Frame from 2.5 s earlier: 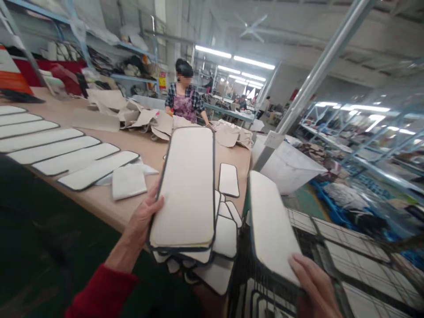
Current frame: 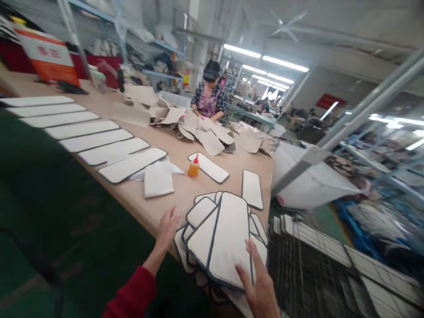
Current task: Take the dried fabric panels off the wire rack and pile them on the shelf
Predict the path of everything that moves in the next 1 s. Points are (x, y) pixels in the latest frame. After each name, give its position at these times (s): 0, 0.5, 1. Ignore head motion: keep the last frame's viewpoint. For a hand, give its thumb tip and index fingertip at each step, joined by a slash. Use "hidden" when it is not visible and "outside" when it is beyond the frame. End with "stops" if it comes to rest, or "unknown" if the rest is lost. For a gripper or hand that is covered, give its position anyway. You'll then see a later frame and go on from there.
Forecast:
wire rack tray: (325, 274) (325, 274) outside
left hand: (179, 213)/(177, 206) (285, 311)/(282, 295) outside
right hand: (238, 266)/(246, 243) outside outside

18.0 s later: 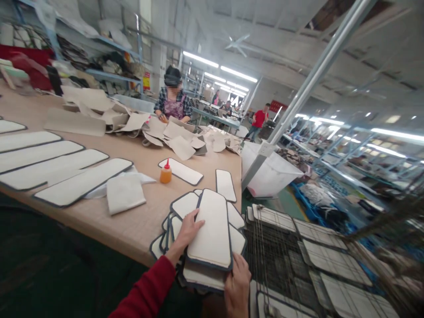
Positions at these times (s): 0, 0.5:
white dark-edged fabric panel: (212, 228) (220, 237)
left hand: (204, 219)/(201, 207) (213, 226)/(210, 208)

